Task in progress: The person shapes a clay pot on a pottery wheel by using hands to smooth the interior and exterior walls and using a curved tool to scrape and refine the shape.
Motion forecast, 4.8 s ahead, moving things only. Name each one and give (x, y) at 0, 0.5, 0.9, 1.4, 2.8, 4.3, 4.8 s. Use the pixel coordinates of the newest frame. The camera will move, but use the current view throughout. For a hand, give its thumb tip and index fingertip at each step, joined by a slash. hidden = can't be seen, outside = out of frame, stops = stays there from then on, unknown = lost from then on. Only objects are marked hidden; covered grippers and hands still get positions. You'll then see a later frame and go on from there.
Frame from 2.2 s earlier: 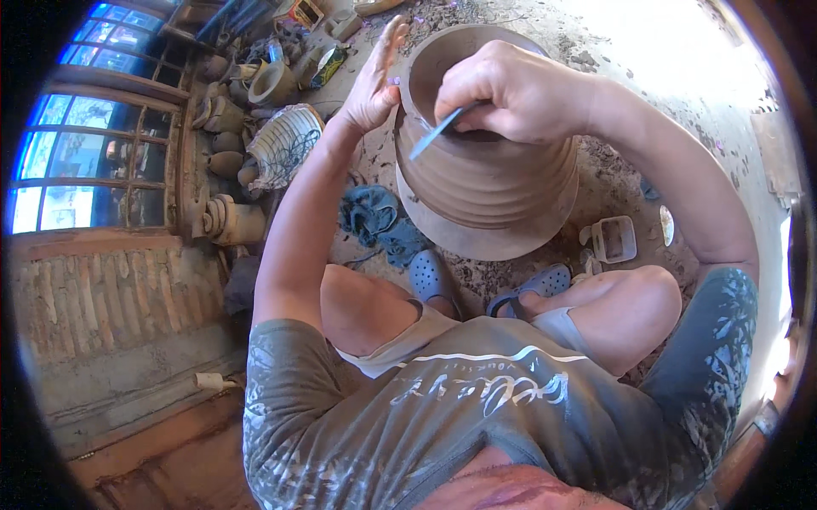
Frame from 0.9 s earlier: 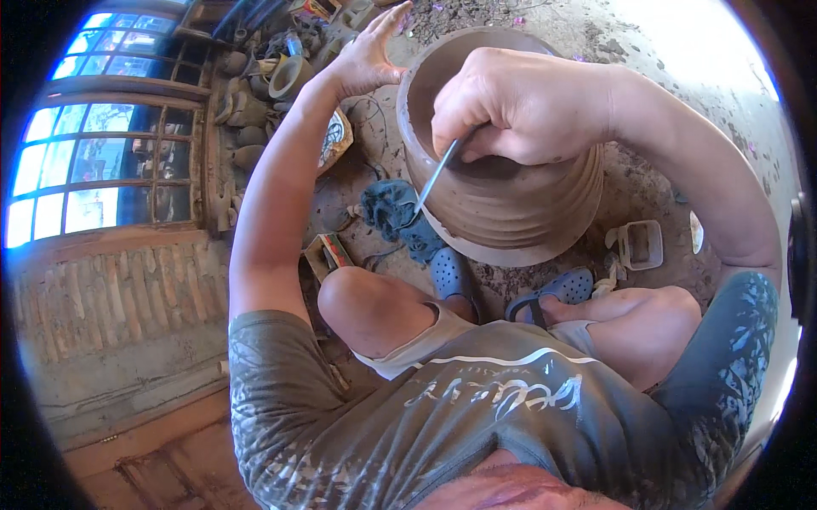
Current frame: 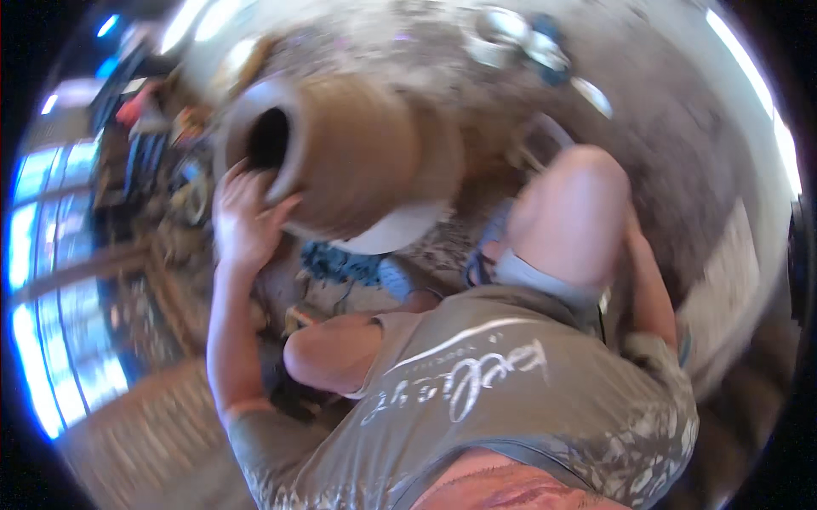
ribbed clay pot: (325, 156) (336, 145) (315, 143) (297, 148) (300, 147) (326, 148) (321, 141)
round pottery wheel: (389, 172) (404, 173) (391, 167) (371, 168) (366, 169) (385, 168) (385, 164)
blue curved scraper: (558, 267) (606, 278) (606, 267) stops
small lump of clay: hidden hidden hidden (674, 259) (693, 246) (700, 248) hidden
left hand: (296, 196)/(269, 172) (288, 145)/(269, 153) (179, 174)/(176, 148) (268, 206)/(219, 195) (266, 209)/(224, 193) (320, 202)/(249, 178) (451, 237)/(423, 189)
right hand: (600, 202)/(599, 201) (615, 278)/(616, 276) (664, 259)/(665, 270) (668, 253)/(673, 269) (688, 242)/(692, 255) (701, 234)/(697, 234) (654, 166)/(646, 161)

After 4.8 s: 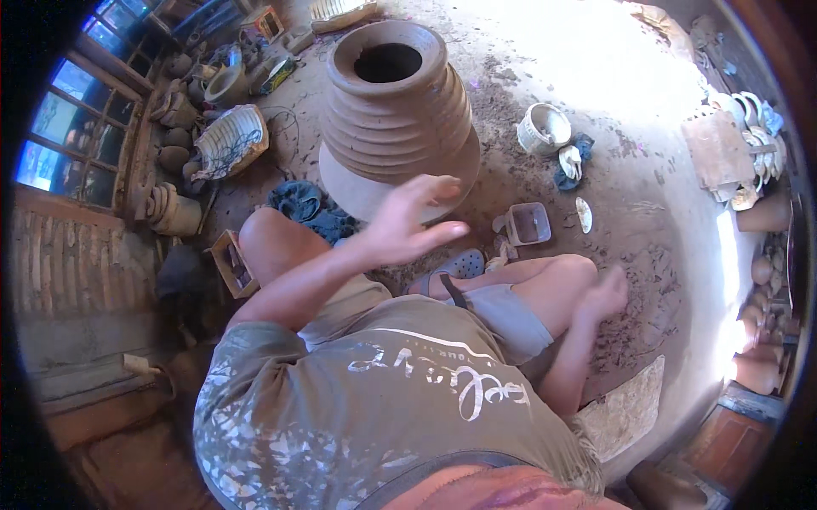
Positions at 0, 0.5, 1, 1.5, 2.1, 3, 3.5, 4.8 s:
small lump of clay: hidden hidden hidden (454, 202) (479, 203) (439, 211) (419, 203) (364, 25)
left hand: (458, 223)/(455, 182) (466, 196)/(487, 195) (472, 190)/(504, 217) (475, 164)/(486, 180) (479, 203)/(494, 186) (458, 223)/(455, 219) (440, 220)/(437, 227) (384, 31)/(379, 21)
right hand: (612, 272)/(606, 268) (442, 252)/(465, 169) (551, 204)/(543, 215) (613, 305)/(621, 297) (517, 444)/(516, 440) (460, 243)/(466, 210) (442, 232)/(448, 212) (377, 91)/(381, 89)

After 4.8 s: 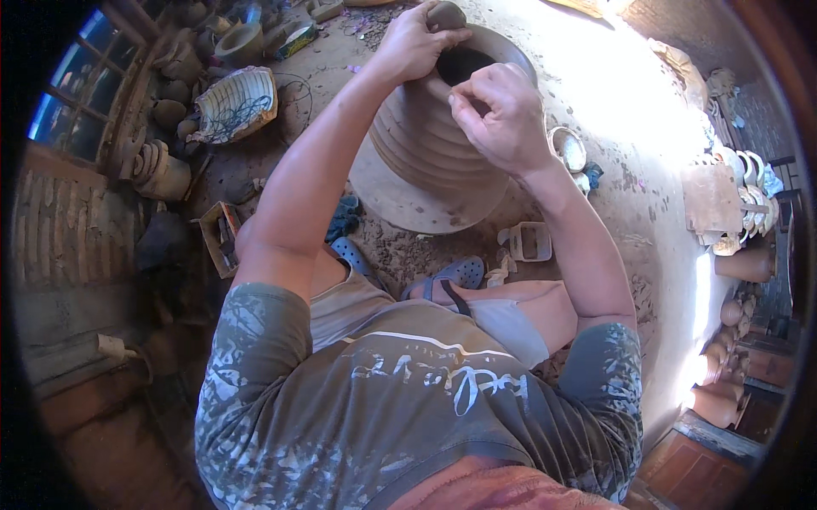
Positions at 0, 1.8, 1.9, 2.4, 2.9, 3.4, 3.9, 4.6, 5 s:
ribbed clay pot: (440, 115) (468, 101) (468, 101) (454, 108) (462, 112) (442, 112) (452, 111) (445, 108) (464, 107)
small lump of clay: (446, 17) (430, 37) (428, 34) (413, 16) (393, 91) (387, 57) (395, 45) (392, 53) (382, 99)
left hand: (467, 30)/(462, 17) (460, 33)/(436, 26) (460, 32)/(438, 26) (439, 20)/(429, 15) (414, 83)/(393, 77) (412, 56)/(401, 52) (416, 45)/(412, 44) (413, 52)/(403, 49) (406, 91)/(398, 87)
right hand: (459, 98)/(463, 97) (478, 151)/(507, 88) (454, 158)/(472, 97) (503, 81)/(497, 80) (430, 52)/(443, 66) (438, 79)/(454, 83) (452, 44)/(462, 54) (501, 108)/(524, 103) (532, 157)/(518, 100)

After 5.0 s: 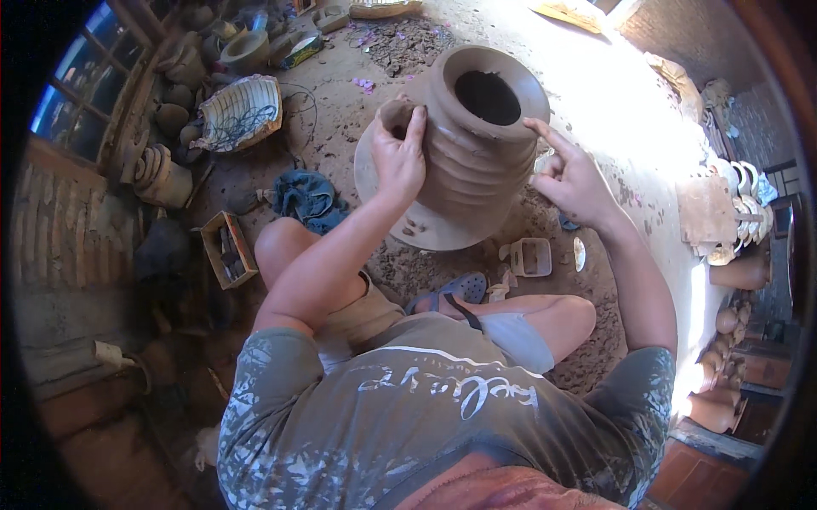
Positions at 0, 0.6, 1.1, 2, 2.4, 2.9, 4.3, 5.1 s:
ribbed clay pot: (479, 131) (479, 131) (479, 131) (479, 131) (479, 131) (461, 129) (465, 128) (482, 123)
small lump of clay: (397, 116) (400, 183) (475, 195) (489, 214) (419, 75) (454, 39) (423, 34) (425, 64)
left hand: (422, 110)/(412, 105) (406, 165)/(421, 164) (487, 210)/(480, 220) (513, 221)/(504, 238) (454, 68)/(450, 81) (475, 42)/(451, 34) (455, 31)/(432, 33) (458, 58)/(424, 49)
right hand: (542, 178)/(530, 122) (444, 195)/(453, 147) (495, 238)/(504, 205) (518, 249)/(522, 228) (521, 195)/(526, 185) (483, 140)/(486, 139) (532, 122)/(532, 115) (453, 177)/(455, 177)

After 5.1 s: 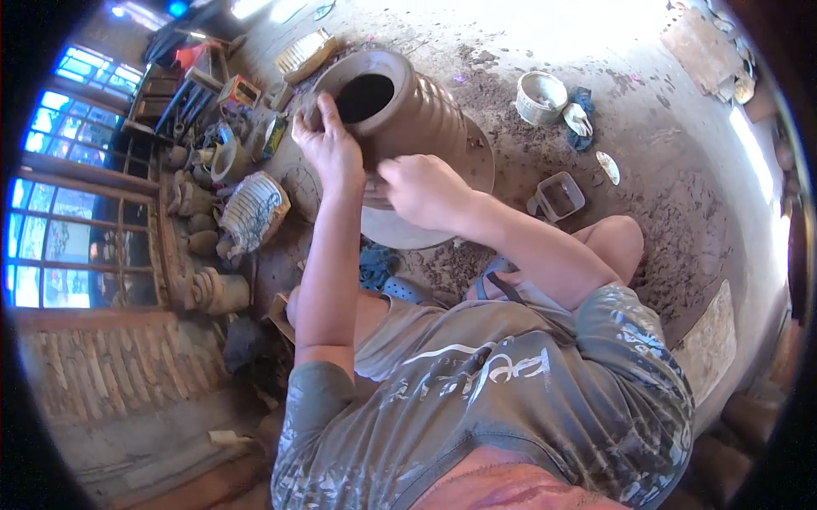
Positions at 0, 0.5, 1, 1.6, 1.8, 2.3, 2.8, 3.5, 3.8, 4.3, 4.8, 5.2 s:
ribbed clay pot: (393, 121) (393, 127) (390, 134) (378, 145) (381, 144) (393, 134) (389, 132) (396, 125) stops
small lump of clay: (314, 115) (311, 107) (301, 98) (318, 76) (323, 71) (317, 74) (301, 112) (287, 109) (290, 93) (291, 89) (286, 91) (288, 98)
left hand: (326, 95)/(311, 101) (324, 91)/(314, 92) (308, 76)/(307, 80) (329, 66)/(329, 63) (336, 61)/(338, 56) (325, 65)/(328, 61) (300, 91)/(299, 102) (286, 88)/(291, 89) (305, 78)/(308, 78) (303, 70)/(315, 72) (300, 75)/(307, 76) (304, 79)/(309, 81)
right hand: (390, 184)/(396, 181) (434, 169)/(427, 166) (429, 145)/(429, 131) (369, 143)/(364, 138) (376, 141)/(372, 137) (445, 94)/(447, 86) (436, 139)/(414, 75) (388, 178)/(381, 174) (423, 127)/(419, 127) (410, 99)/(405, 100) (390, 91)/(385, 87) (401, 110)/(393, 100)

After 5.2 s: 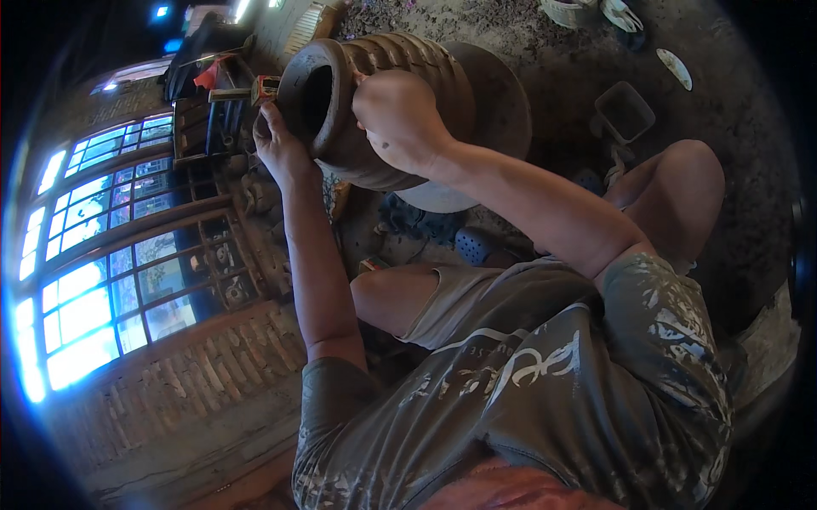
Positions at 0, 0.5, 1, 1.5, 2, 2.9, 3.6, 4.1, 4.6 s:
ribbed clay pot: (377, 108) (377, 108) (377, 108) (377, 108) (377, 108) (383, 108) (406, 99) (402, 103) (394, 97)
small lump of clay: (263, 126) (266, 124) (345, 175) (379, 157) (319, 163) (296, 129) (313, 114) (311, 106) (320, 131)
left hand: (265, 106)/(277, 97) (265, 103)/(278, 97) (311, 166)/(343, 155) (384, 161)/(394, 147) (301, 158)/(308, 141) (291, 116)/(298, 107) (307, 103)/(319, 97) (304, 97)/(317, 91) (311, 124)/(319, 123)
right hand: (361, 94)/(355, 82) (340, 145)/(341, 140) (374, 179)/(348, 146) (402, 163)/(399, 149) (369, 135)/(355, 131) (382, 108)/(370, 110) (327, 108)/(299, 125) (366, 93)/(369, 125) (417, 98)/(413, 93)

